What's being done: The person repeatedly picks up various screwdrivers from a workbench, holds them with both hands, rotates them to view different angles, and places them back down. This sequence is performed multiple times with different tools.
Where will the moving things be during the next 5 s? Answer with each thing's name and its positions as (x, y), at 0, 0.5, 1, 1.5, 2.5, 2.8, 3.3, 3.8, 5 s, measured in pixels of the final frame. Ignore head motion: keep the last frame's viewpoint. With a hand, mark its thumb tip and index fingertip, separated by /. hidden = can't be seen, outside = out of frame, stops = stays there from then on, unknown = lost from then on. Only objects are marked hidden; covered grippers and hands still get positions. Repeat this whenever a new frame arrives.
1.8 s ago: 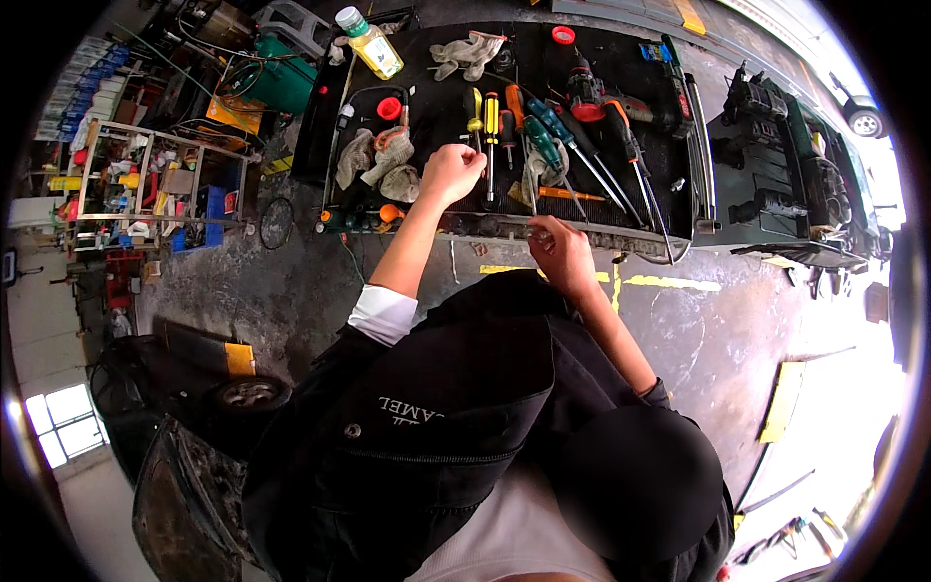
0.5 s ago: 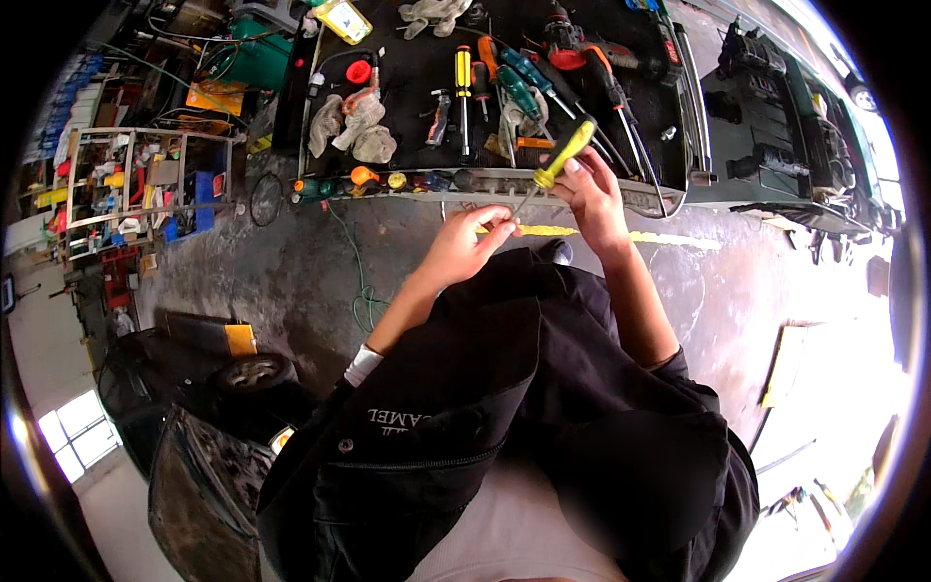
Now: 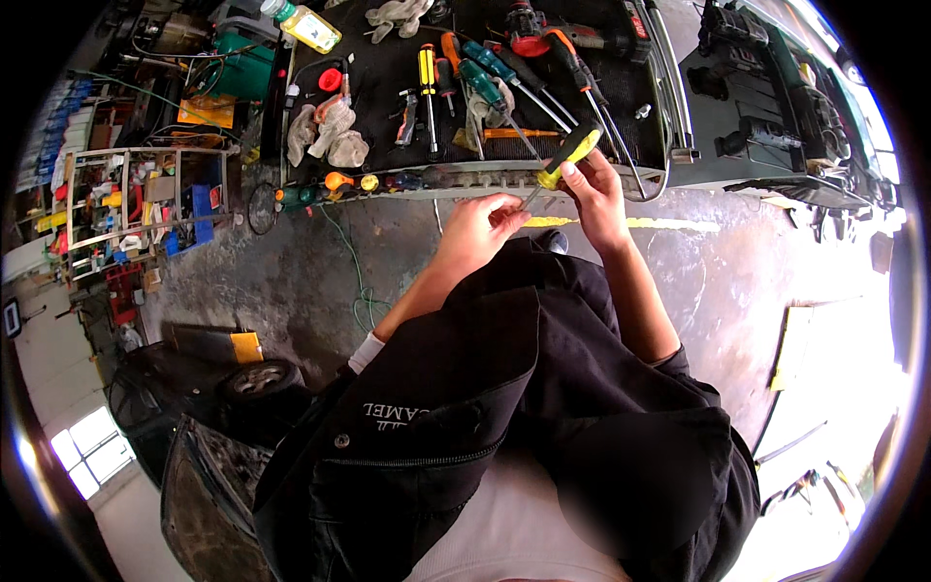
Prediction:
lime-yellow and gray screwdriver: (556, 169) (568, 174) (556, 191) (541, 196) (504, 182) (494, 184) (497, 178) (493, 163) (483, 170)
left hand: (527, 218)/(519, 209) (538, 218)/(533, 210) (541, 243)/(526, 239) (532, 251)/(515, 243) (478, 231)/(486, 219) (470, 230)/(478, 221) (490, 213)/(496, 202) (474, 195)/(487, 184) (484, 190)/(492, 178)
right hand: (564, 163)/(559, 152) (575, 174)/(570, 161) (561, 192)/(554, 171) (551, 189)/(546, 165) (513, 175)/(512, 141) (503, 177)/(500, 145) (491, 184)/(487, 142) (484, 172)/(479, 135) (478, 180)/(467, 149)

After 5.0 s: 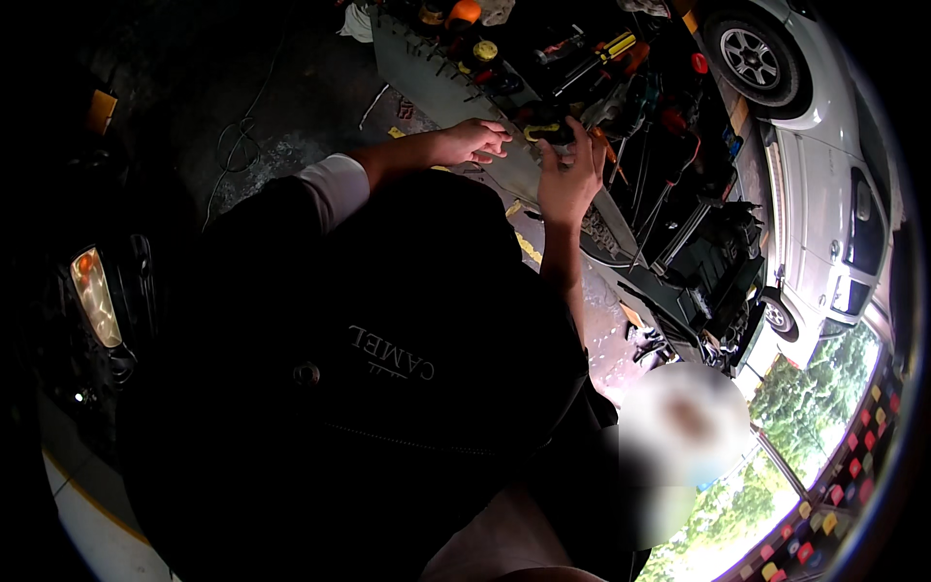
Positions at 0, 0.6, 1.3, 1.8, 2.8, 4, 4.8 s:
yellow and black striped screwdriver: (605, 55) (605, 55) (605, 55) (605, 55) (605, 49) (565, 118) (522, 116)
left hand: (502, 142)/(512, 137) (496, 153)/(506, 145) (563, 73)/(569, 69) (570, 46)/(602, 15) (583, 48)/(628, 18) (548, 126)/(569, 49) (487, 83)/(506, 62)
right hand: (543, 145)/(568, 120) (542, 142)/(567, 117) (559, 152)/(574, 145) (568, 185)/(577, 180) (553, 190)/(561, 181) (581, 200)/(566, 181) (548, 199)/(544, 179)

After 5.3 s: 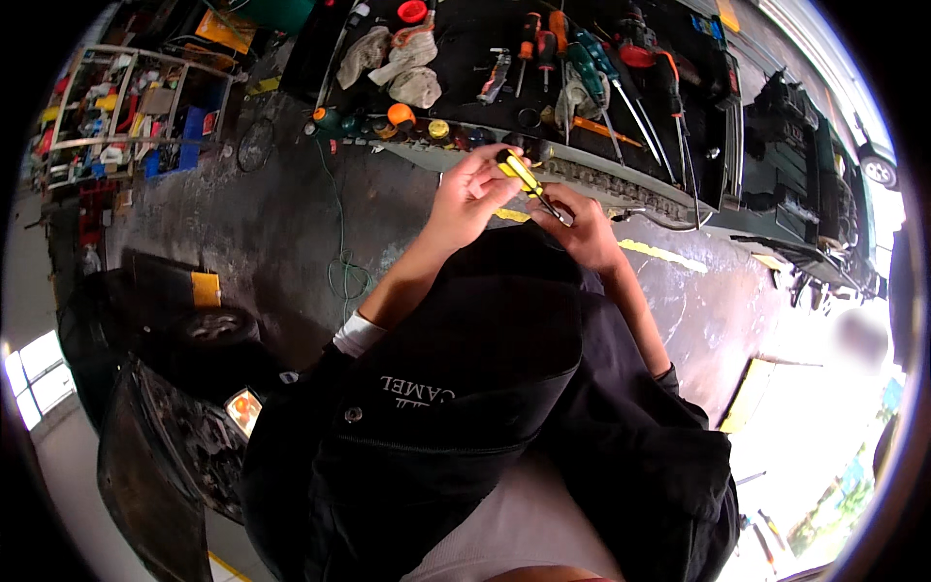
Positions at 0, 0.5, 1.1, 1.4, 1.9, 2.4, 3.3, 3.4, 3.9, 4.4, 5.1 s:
yellow and black striped screwdriver: (531, 185) (549, 194) (537, 207) (536, 210) (534, 211) (533, 210) (523, 209) (522, 210) (524, 200) stops
left hand: (515, 186)/(516, 151) (525, 221)/(530, 209) (535, 227)/(537, 213) (536, 230)/(542, 209) (535, 233)/(542, 208) (536, 230)/(539, 213) (529, 225)/(530, 206) (531, 223)/(531, 204) (528, 215)/(528, 200) stops

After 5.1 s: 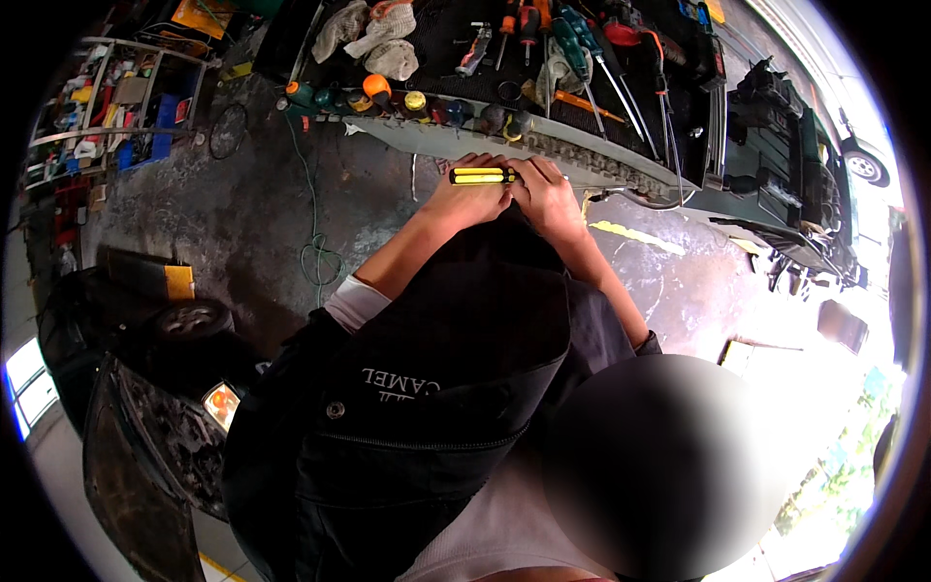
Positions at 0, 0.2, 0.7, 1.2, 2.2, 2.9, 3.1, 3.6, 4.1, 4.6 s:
yellow and black striped screwdriver: (500, 176) (498, 179) (511, 167) (575, 154) (551, 146) (553, 139) (551, 136) (546, 132) (546, 134) (538, 134)
left hand: (506, 191)/(503, 172) (501, 190)/(500, 171) (502, 190)/(500, 172) (505, 177)/(498, 170) (523, 159)/(527, 164) (532, 170)/(535, 169) (530, 164)/(534, 163) (534, 146)/(537, 153) (535, 152)/(536, 155) (491, 173)/(499, 160)
right hand: (515, 182)/(511, 162) (514, 186)/(509, 164) (518, 175)/(518, 154) (561, 156)/(561, 145) (539, 152)/(550, 140) (546, 147)/(559, 123) (548, 145)/(564, 122) (544, 140)/(557, 115) (544, 141)/(557, 115) (570, 132)/(577, 121)

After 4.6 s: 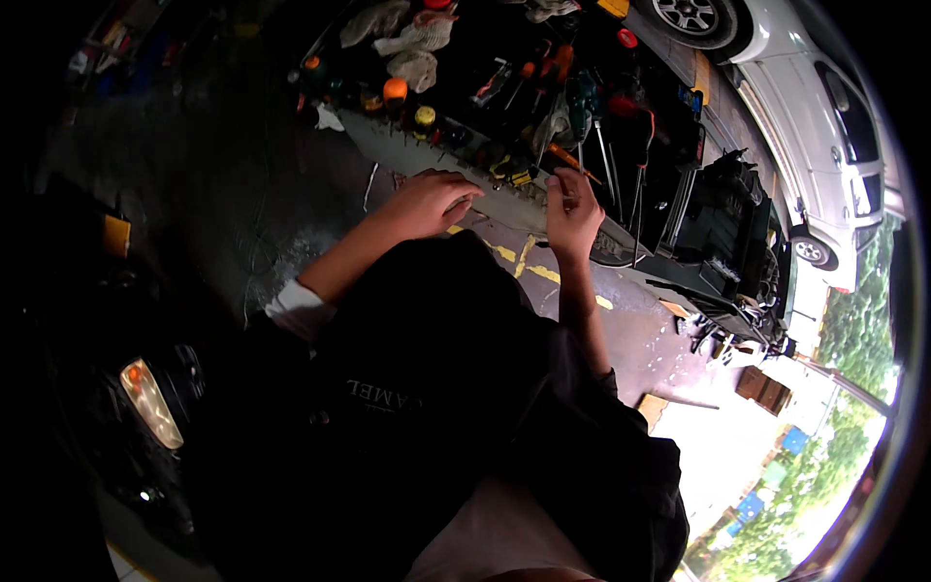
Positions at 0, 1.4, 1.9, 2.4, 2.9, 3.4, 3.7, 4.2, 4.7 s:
small orange and black screwdriver: (527, 71) (518, 62) (530, 99) (577, 176) (589, 211) (561, 220) (558, 202) (551, 167) (560, 192)
left hand: (468, 202)/(478, 191) (519, 71)/(507, 54) (520, 98)/(533, 101) (569, 192)/(583, 164) (578, 229)/(588, 194) (537, 205)/(538, 186) (542, 191)/(542, 172) (543, 155)/(541, 136) (567, 191)/(564, 154)
right hand: (552, 181)/(560, 172) (538, 190)/(540, 187) (531, 212)/(525, 210) (572, 237)/(545, 223) (580, 273)/(557, 263) (560, 274)/(544, 266) (557, 258)/(544, 249) (542, 227)/(532, 213) (542, 242)/(541, 227)

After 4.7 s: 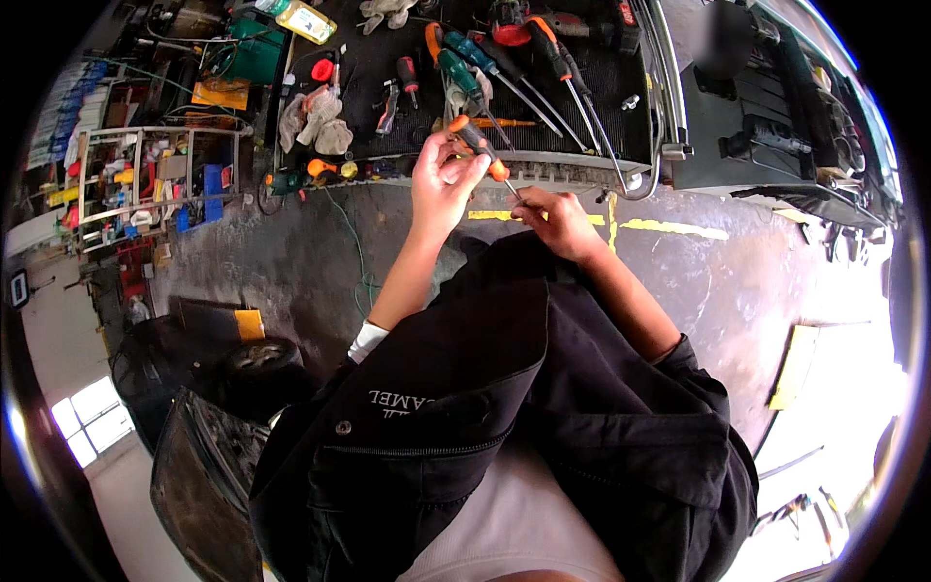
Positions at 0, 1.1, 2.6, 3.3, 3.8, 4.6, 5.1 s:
small orange and black screwdriver: (490, 162) (533, 200) (479, 163) (460, 183) (444, 159) hidden hidden
left hand: (484, 160)/(464, 127) (520, 212)/(520, 185) (501, 171)/(507, 170) (444, 186)/(436, 174) (435, 160)/(429, 140) (421, 114)/(411, 90) (425, 97)/(413, 73)
right hand: (519, 213)/(514, 199) (523, 214)/(532, 186) (493, 164)/(480, 140) (443, 186)/(438, 173) (420, 163)/(418, 149) (402, 118)/(406, 105) (412, 111)/(415, 99)

